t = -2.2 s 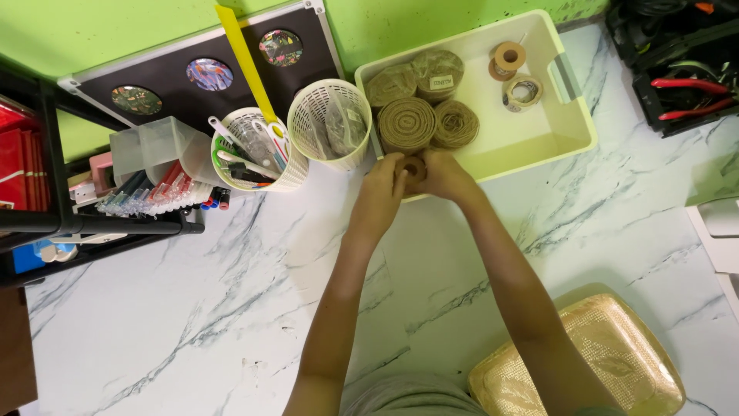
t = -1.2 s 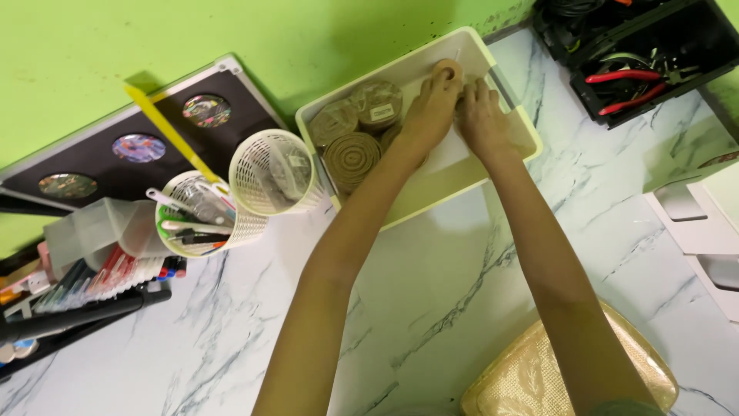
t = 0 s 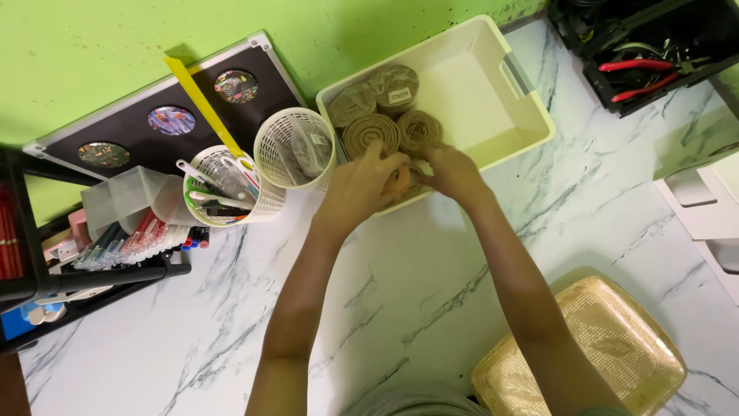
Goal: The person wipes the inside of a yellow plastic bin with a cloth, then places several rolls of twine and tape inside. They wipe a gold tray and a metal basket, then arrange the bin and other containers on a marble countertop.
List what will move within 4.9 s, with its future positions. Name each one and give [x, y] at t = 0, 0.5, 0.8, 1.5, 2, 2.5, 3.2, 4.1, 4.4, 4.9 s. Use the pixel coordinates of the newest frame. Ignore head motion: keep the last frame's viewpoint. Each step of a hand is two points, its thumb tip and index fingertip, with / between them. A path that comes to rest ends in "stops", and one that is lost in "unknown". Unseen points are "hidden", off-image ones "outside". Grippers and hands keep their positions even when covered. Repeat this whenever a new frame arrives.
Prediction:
tan cardboard twine spool: [396, 178] [387, 187] [383, 185] [371, 187] stops
clear tape roll: [420, 172] [413, 176] [409, 178] [400, 182] stops
white mesh cup with plastic bags: [296, 150] [296, 150] [296, 150] [299, 148] [301, 151] [305, 174] [336, 225] [461, 53] [452, 57] [451, 49]
white mesh cup with ruler and scissors: [229, 187] [229, 187] [229, 187] [224, 189] [222, 182] [213, 189] stops
left hand: [398, 195]/[405, 160] [391, 202]/[389, 171] [381, 210]/[377, 182] [258, 222]/[246, 206] [249, 218]/[244, 205] [246, 232]/[234, 217] [331, 291]/[296, 267] [454, 93]/[435, 70] [443, 92]/[426, 73] [358, 151]/[351, 130]
right hand: [415, 182]/[416, 157] [397, 191]/[394, 178] [393, 183]/[393, 172] [305, 203]/[287, 187] [300, 197]/[297, 191] [305, 221]/[300, 217] [341, 291]/[345, 289] [465, 90]/[484, 75] [456, 90]/[474, 76] [373, 163]/[376, 123]

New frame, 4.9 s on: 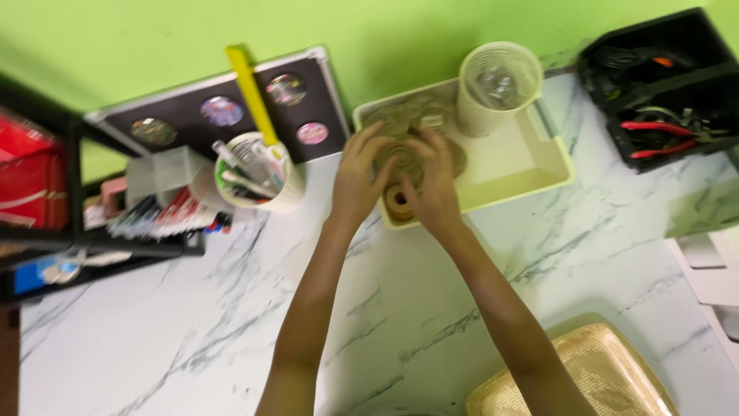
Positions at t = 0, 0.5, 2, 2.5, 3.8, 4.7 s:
white mesh cup with ruler and scissors: [256, 172] [252, 183] [507, 145] [513, 143] [495, 136] [495, 136]
clear organizer with pens: [170, 194] [170, 194] [170, 194] [170, 194] [154, 193] [168, 215]
left hand: [395, 161]/[392, 141] [268, 230]/[249, 210] [489, 179]/[486, 172] [487, 179]/[492, 165] [206, 240]/[163, 229] [224, 262]/[186, 253]
right hand: [406, 173]/[417, 138] [282, 218]/[279, 195] [503, 184]/[526, 176] [511, 184]/[531, 164] [218, 219]/[208, 167] [220, 236]/[208, 180]

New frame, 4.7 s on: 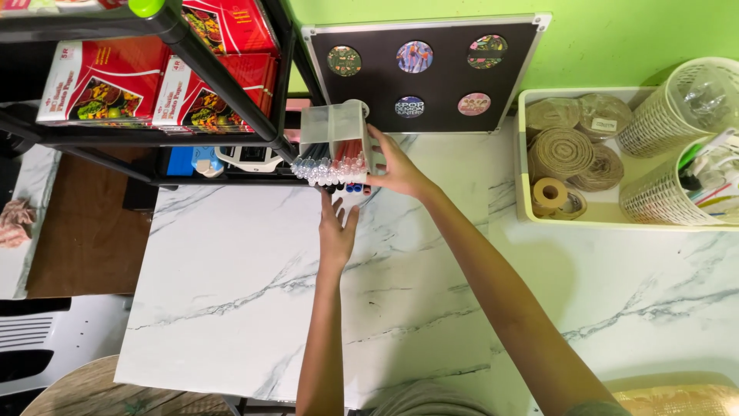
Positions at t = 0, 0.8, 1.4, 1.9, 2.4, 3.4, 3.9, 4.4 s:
clear organizer with pens: [336, 146] [343, 139] [343, 139] [343, 139] [337, 136] [438, 189] [564, 251] outside
left hand: [356, 207]/[323, 186] [483, 231]/[481, 210] [492, 230]/[489, 208] [383, 204]/[371, 189] [346, 192]/[315, 172] [408, 221]/[400, 178] [502, 270]/[507, 216] [679, 310]/[726, 261]
right hand: [363, 181]/[371, 125] [559, 218]/[535, 216] [547, 205]/[523, 212] [436, 217]/[438, 200] [362, 174]/[372, 116] [462, 227]/[460, 204] [571, 297]/[570, 278] outside

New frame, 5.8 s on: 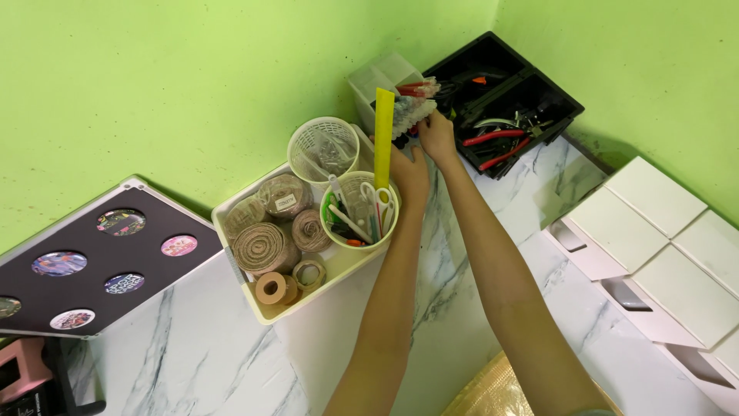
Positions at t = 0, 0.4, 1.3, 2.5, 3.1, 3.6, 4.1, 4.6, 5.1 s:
clear organizer with pens: [395, 99] [396, 99] [472, 152] hidden hidden hidden hidden hidden hidden
left hand: [416, 147]/[375, 135] [418, 148]/[375, 138] [474, 396]/[476, 367] outside outside outside outside outside outside
right hand: [421, 117]/[421, 113] [425, 130]/[433, 114] [529, 415]/[543, 384] outside outside outside outside outside outside

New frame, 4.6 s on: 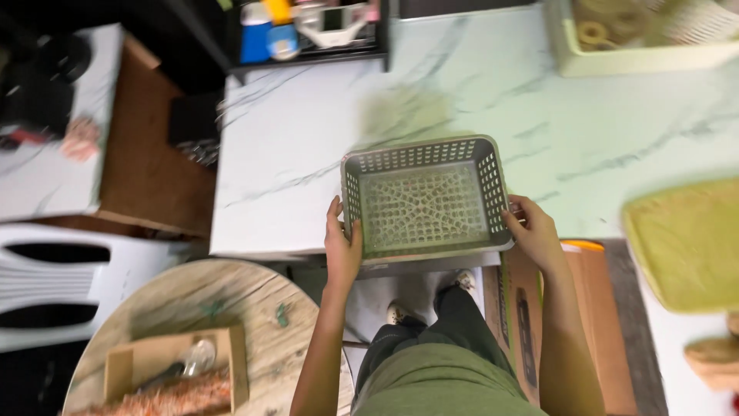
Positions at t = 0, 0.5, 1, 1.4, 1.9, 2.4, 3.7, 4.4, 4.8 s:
gray perforated basket: [425, 200] [575, 181] [575, 164] [575, 164] [575, 164] [575, 164] [562, 165] [584, 166] [593, 170]
tan cloth: [716, 361] [716, 361] [716, 361] [737, 370] outside [590, 135] [493, 186] [547, 195] [611, 185]
left hand: [355, 221]/[334, 197] [501, 179]/[500, 155] [630, 183]/[639, 170] [736, 243]/outside [686, 194]/[698, 190] [511, 120]/[508, 104] [499, 142]/[485, 118] [523, 146]/[526, 111] [541, 145]/[546, 106]
right hand: [505, 213]/[509, 198] [646, 235]/[652, 214] outside [729, 364]/outside outside [624, 147]/[638, 109] [507, 172]/[506, 169] [546, 208]/[564, 180] [615, 189]/[640, 184]

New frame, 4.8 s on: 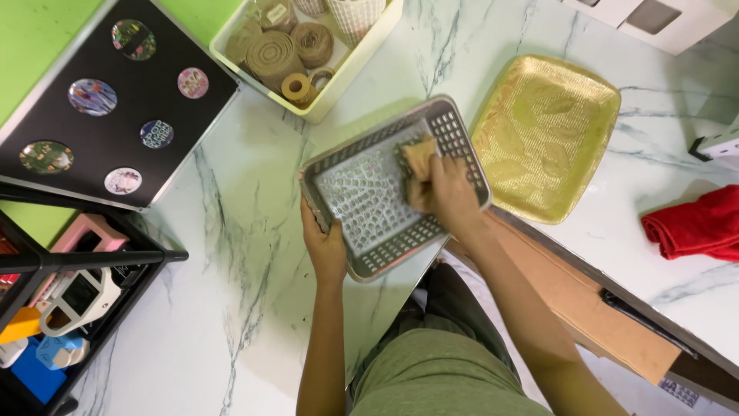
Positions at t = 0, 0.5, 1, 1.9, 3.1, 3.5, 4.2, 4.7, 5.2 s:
gray perforated basket: [394, 188] [392, 216] [404, 223] [386, 219] [395, 219] [411, 224] [399, 227] [383, 200] [318, 160]
tan cloth: [419, 166] [340, 212] [338, 207] [404, 186] [366, 256] [409, 190] [424, 239] [539, 196] [368, 262]
left hand: [339, 218]/[307, 187] [324, 246]/[300, 198] [337, 247]/[313, 203] [326, 240]/[300, 194] [329, 244]/[301, 201] [344, 244]/[323, 197] [351, 245]/[322, 212] [399, 261]/[413, 242] [297, 208]/[321, 186]
right hand: [423, 182]/[434, 164] [345, 239]/[334, 230] [350, 231]/[331, 223] [410, 197]/[405, 170] [376, 260]/[378, 242] [419, 196]/[421, 161] [434, 234]/[420, 211] [547, 184]/[548, 157] [370, 282]/[354, 267]

